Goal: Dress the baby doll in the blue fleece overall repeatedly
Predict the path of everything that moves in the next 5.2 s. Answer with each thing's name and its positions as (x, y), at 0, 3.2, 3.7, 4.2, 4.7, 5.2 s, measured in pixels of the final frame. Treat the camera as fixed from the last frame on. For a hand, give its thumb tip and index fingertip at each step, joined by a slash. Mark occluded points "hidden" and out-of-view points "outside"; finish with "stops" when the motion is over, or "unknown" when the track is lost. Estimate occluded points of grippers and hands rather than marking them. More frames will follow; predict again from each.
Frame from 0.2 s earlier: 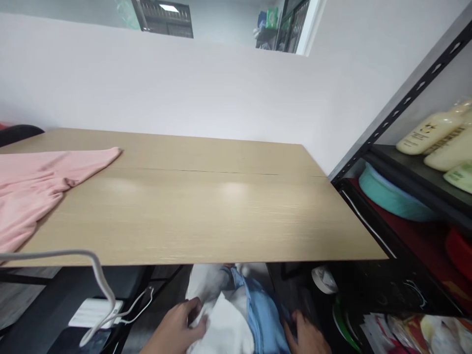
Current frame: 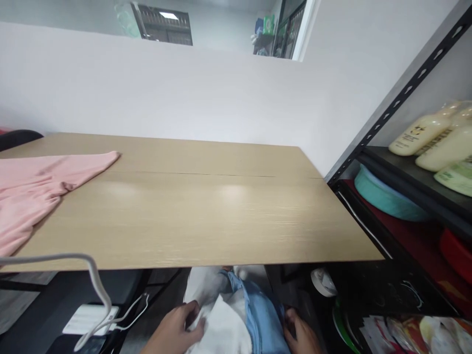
blue fleece overall: (263, 317) hidden hidden (319, 259) (254, 278) hidden
left hand: (204, 318)/(198, 325) (204, 308)/(197, 320) (202, 303)/(195, 317) (202, 302)/(194, 318) (199, 303)/(192, 313) (226, 293)/(228, 283)

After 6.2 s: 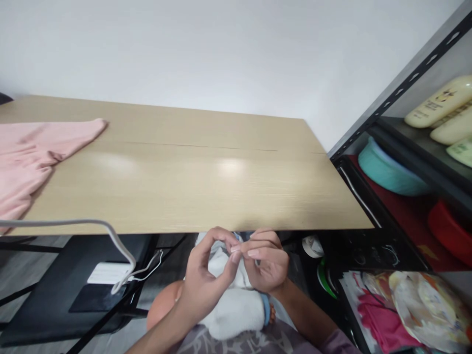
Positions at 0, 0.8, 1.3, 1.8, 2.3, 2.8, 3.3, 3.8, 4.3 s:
right hand: (247, 249)/(250, 256) (248, 247)/(251, 253) (249, 247)/(250, 255) (249, 247)/(251, 256) (253, 251)/(260, 246) (252, 254)/(259, 252) (250, 256)/(254, 261) (250, 253)/(248, 261) (251, 254)/(245, 257)

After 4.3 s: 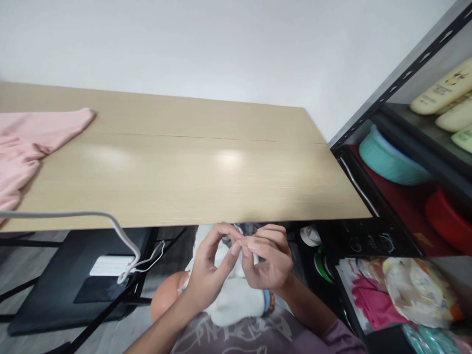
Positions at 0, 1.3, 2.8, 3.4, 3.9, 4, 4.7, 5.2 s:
left hand: (238, 242)/(240, 239) (234, 241)/(236, 237) (241, 244)/(241, 247) (246, 237)/(245, 243) (247, 239)/(245, 246) (247, 239)/(243, 249) (246, 236)/(239, 250) (246, 232)/(237, 246)
right hand: (251, 246)/(246, 249) (249, 242)/(246, 247) (249, 246)/(254, 273) (257, 237)/(252, 253) (258, 242)/(255, 263) (257, 241)/(254, 262) (255, 240)/(254, 260) (252, 236)/(253, 255)

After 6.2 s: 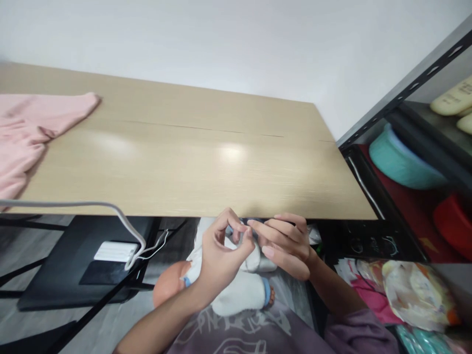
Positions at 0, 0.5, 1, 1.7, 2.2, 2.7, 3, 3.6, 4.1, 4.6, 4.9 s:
left hand: (252, 227)/(242, 238) (252, 226)/(247, 236) (252, 228)/(245, 238) (252, 229)/(247, 238) (249, 228)/(242, 237) (252, 231)/(251, 231) (253, 230)/(251, 231) (243, 233)/(239, 229) (244, 237)/(244, 239) (247, 232)/(245, 241) (246, 232)/(241, 242)
right hand: (261, 235)/(256, 249) (260, 235)/(259, 249) (259, 235)/(257, 248) (258, 228)/(264, 246) (263, 229)/(263, 244) (263, 230)/(280, 241) (263, 231)/(280, 243) (261, 233)/(261, 251) (254, 237)/(257, 258) stops

